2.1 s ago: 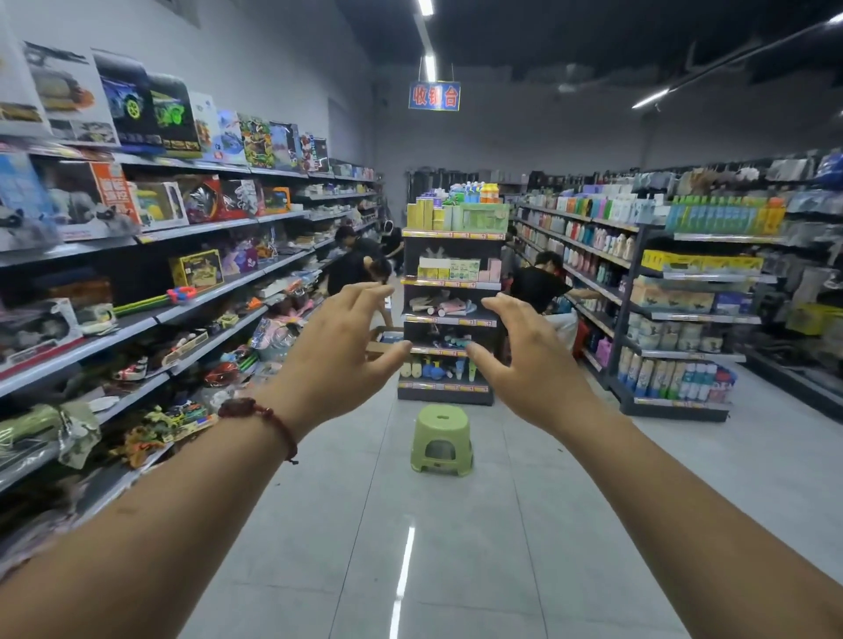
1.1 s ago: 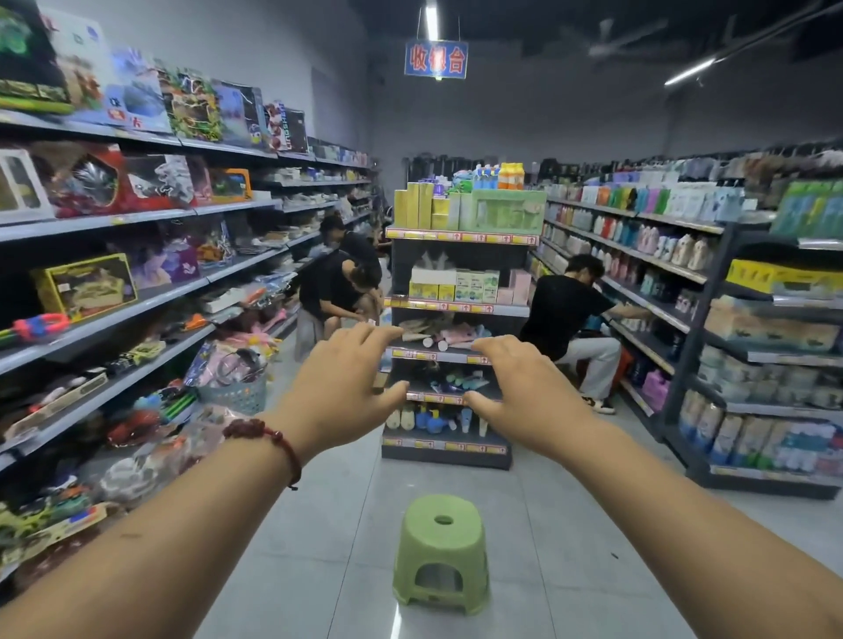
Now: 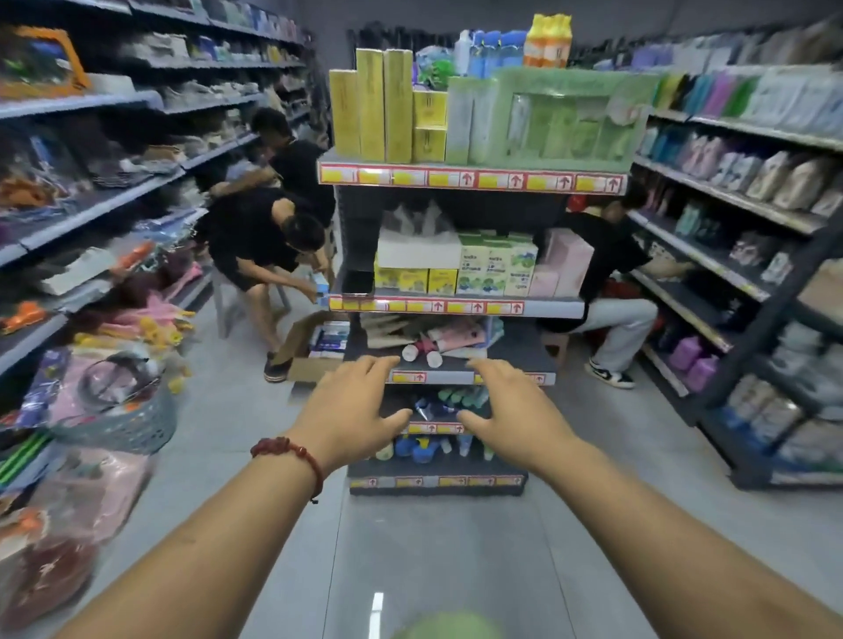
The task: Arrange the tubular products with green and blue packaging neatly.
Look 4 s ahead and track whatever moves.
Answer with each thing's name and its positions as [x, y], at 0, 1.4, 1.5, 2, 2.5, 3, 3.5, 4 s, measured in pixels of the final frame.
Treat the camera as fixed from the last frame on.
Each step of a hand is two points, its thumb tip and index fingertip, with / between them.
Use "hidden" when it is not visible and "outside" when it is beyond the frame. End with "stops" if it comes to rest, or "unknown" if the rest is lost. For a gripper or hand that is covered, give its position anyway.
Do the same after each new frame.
left hand: [414, 404]/[398, 350] [426, 412]/[420, 399] [423, 421]/[420, 406] [437, 454]/[432, 438] [449, 429]/[446, 424] [449, 394]/[445, 385] [449, 391]/[446, 390] [444, 386]/[447, 386]
right hand: [458, 406]/[468, 356] [441, 407]/[439, 397] [445, 417]/[444, 403] [472, 448]/[480, 427] [468, 416]/[475, 409] [477, 395]/[485, 393] [484, 398]/[490, 404] [475, 393]/[482, 398]

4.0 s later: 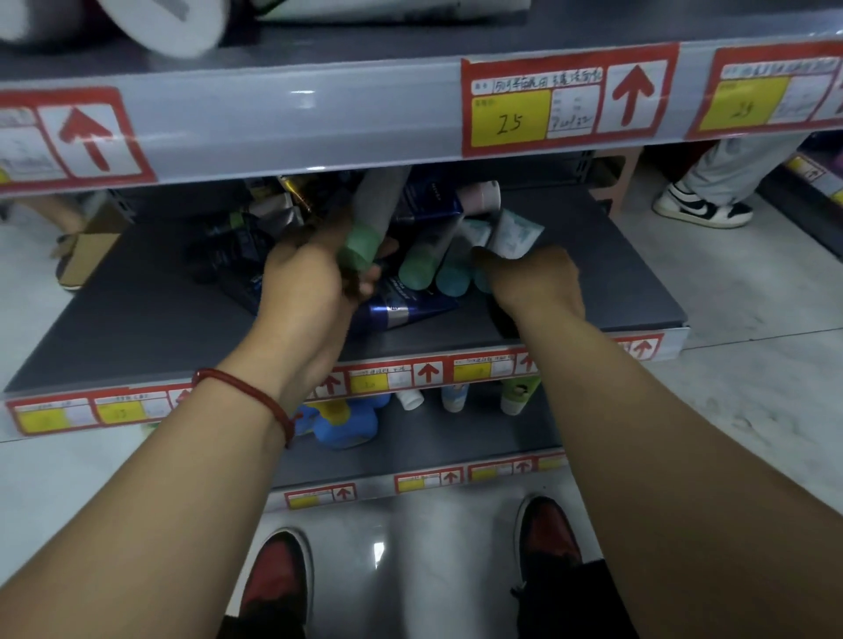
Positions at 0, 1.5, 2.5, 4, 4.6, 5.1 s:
white and green tube: [373, 215] [498, 175] outside outside outside outside
white and blue tube: [510, 241] outside outside outside outside outside
left hand: [351, 220]/[368, 223] [643, 364]/[582, 263] outside outside outside outside
right hand: [479, 244]/[501, 260] outside outside outside outside outside

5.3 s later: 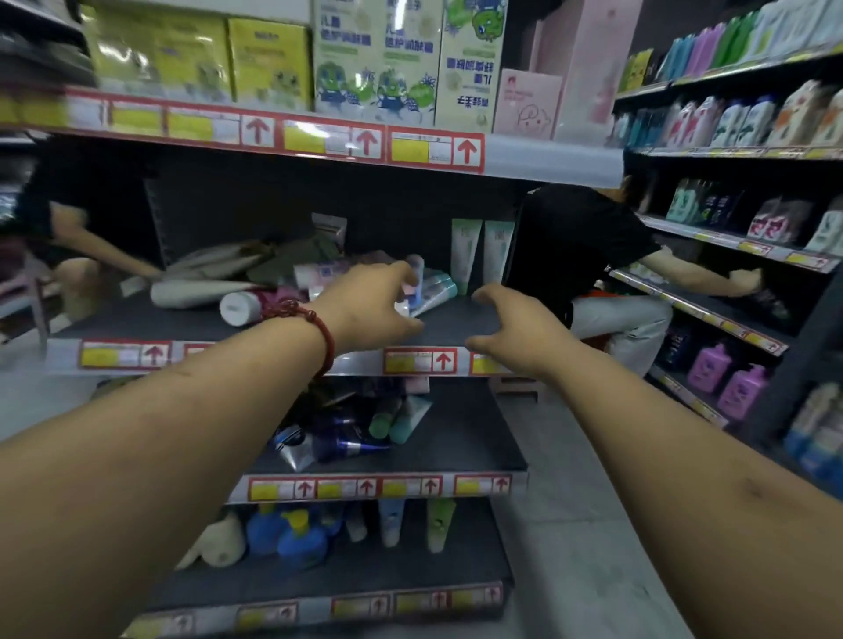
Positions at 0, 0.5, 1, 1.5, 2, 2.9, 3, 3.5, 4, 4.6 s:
white and green tube: [385, 414] [385, 414] [385, 414] [389, 408] [383, 414] [368, 447] [378, 440] [452, 295] [484, 256] [467, 258]
white and blue tube: [410, 418] [410, 418] [410, 418] [410, 412] [427, 415] [438, 435] [445, 426] [538, 306] [520, 269] [501, 260]
left hand: [423, 321]/[415, 281] [370, 439]/[365, 406] [373, 427]/[374, 425] [393, 409]/[386, 409] [384, 425]/[378, 426] [376, 482]/[381, 464] [383, 474]/[387, 455] [461, 325]/[450, 303] [491, 275]/[475, 269] [469, 278]/[452, 274]
right hand: [467, 339]/[475, 293] [417, 445]/[425, 410] [413, 442]/[429, 442] [394, 413]/[409, 421] [419, 416]/[429, 433] [422, 476]/[438, 460] [431, 464]/[443, 448] [509, 341]/[530, 329] [510, 296]/[522, 285] [492, 287]/[504, 281]

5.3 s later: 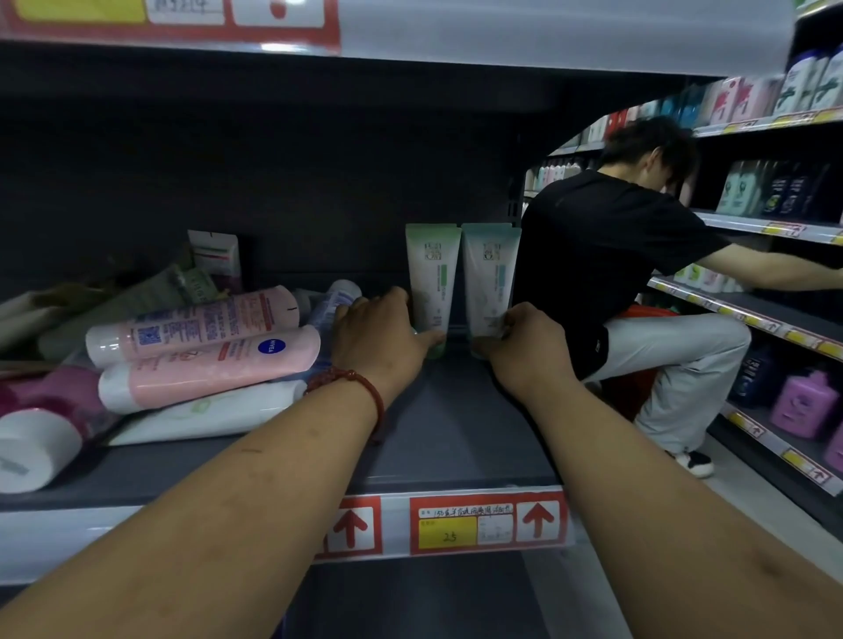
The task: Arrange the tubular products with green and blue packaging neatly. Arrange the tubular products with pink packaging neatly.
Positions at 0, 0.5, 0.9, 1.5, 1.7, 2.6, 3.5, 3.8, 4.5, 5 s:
white and green tube: [432, 283] [432, 284] [430, 282] [431, 278] [433, 278] [452, 285] stops
pink Nivea tube: [198, 327] [198, 327] [198, 327] [198, 327] [198, 327] [198, 327] [198, 327] [198, 327] [215, 287] [6, 290]
pink Nivea tube: [215, 369] [215, 369] [215, 369] [215, 369] [215, 369] [215, 369] [215, 369] [215, 369] [229, 361] [229, 375]
left hand: [445, 330]/[409, 312] [443, 329]/[406, 312] [441, 329]/[404, 311] [442, 330]/[405, 311] [442, 333]/[404, 304] [275, 475]/[289, 363] outside [45, 368]/[85, 301] [104, 335]/[110, 262] outside
right hand: [477, 341]/[500, 323] [478, 341]/[500, 320] [475, 340]/[499, 320] [474, 342]/[498, 321] [478, 346]/[510, 320] [387, 468]/[423, 363] [28, 499]/[105, 382] [93, 426]/[130, 349] [196, 409]/[234, 323] [145, 439]/[231, 377]

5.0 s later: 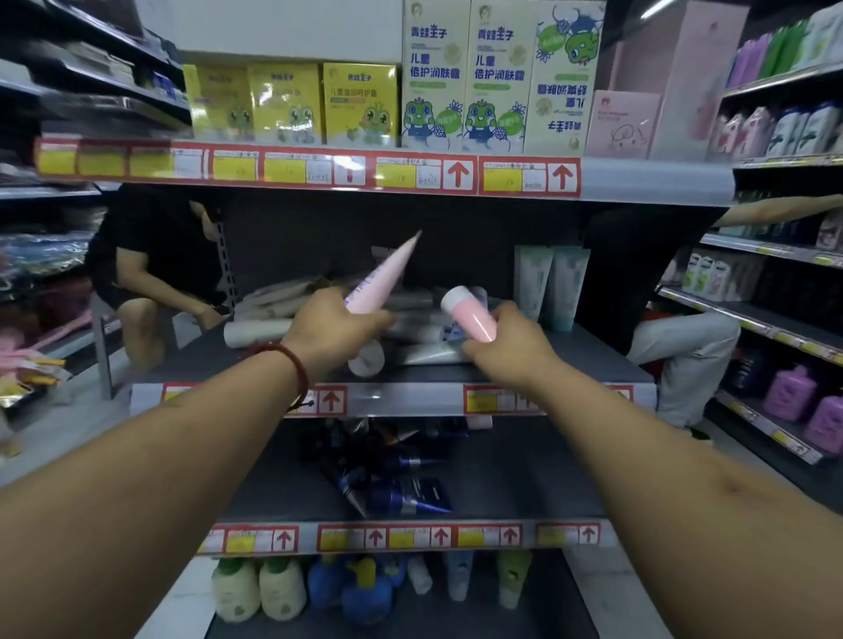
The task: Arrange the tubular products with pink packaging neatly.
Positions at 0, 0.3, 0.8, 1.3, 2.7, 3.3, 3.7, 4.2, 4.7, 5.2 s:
pink Nivea tube: [381, 279] [370, 333] [401, 492] [443, 491] [454, 430] stops
pink Nivea tube: [477, 321] [496, 388] [506, 513] [515, 495] [505, 431] [467, 421] stops
pink Nivea tube: [478, 423] [478, 423] [478, 423] [478, 423] [478, 423] [478, 423] [478, 423] [485, 426] [513, 424] [509, 397]
left hand: [391, 312]/[367, 312] [398, 372]/[394, 373] [436, 538]/[429, 533] [468, 505]/[462, 504] [472, 444]/[454, 434] [476, 455]/[443, 437] [512, 491]/[509, 473] [512, 471]/[508, 451] [515, 443]/[507, 435] [514, 443]/[495, 414]
right hand: [464, 342]/[485, 321] [458, 379]/[466, 380] [489, 492]/[492, 496] [512, 492]/[522, 472] [489, 448]/[499, 434] [466, 466]/[470, 448] [485, 439]/[492, 423] [495, 430]/[498, 430] [523, 440]/[526, 437] [500, 427]/[502, 413]

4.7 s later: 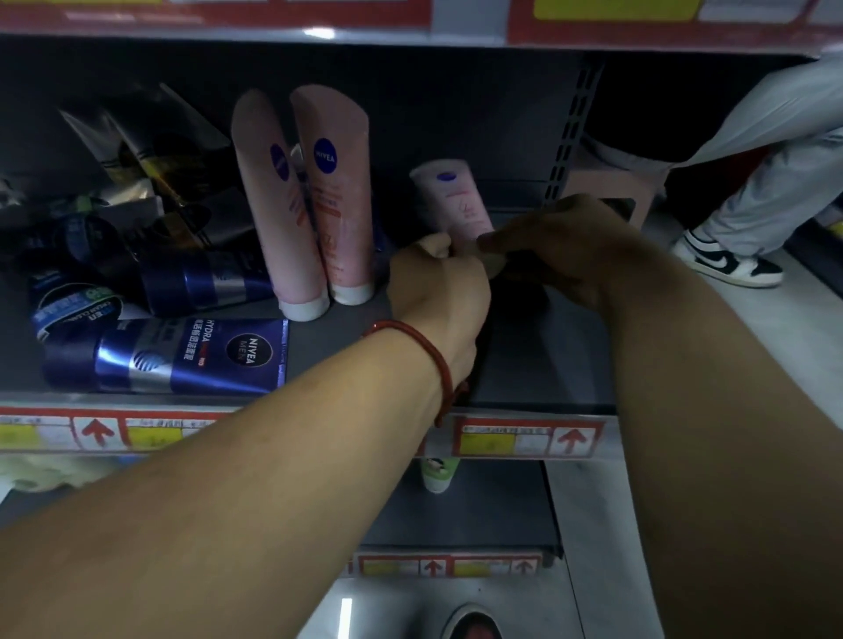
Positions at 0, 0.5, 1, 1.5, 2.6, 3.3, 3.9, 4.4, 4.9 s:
pink Nivea tube: [279, 207] [279, 207] [279, 207] [279, 207] [282, 201] [429, 198] [445, 200] [459, 197] [465, 194]
pink Nivea tube: [337, 194] [337, 194] [337, 194] [337, 194] [343, 195] [496, 174] [473, 88] [471, 83] [473, 80]
pink Nivea tube: [456, 208] [457, 146] [457, 142] [458, 137] [464, 65] stops
left hand: [460, 253]/[450, 238] [460, 254]/[436, 199] [456, 247]/[435, 201] [457, 251]/[439, 199] [314, 235]/[282, 217] [428, 250]/[408, 228] [448, 290]/[428, 245] [456, 292]/[442, 254] [466, 286]/[444, 250]
right hand: [478, 247]/[492, 244] [441, 224]/[452, 197] [454, 225]/[464, 213] [453, 220]/[452, 199] [314, 267]/[342, 203] [482, 226]/[491, 207] [456, 220]/[468, 201] [463, 229]/[473, 206] [468, 229]/[475, 204]

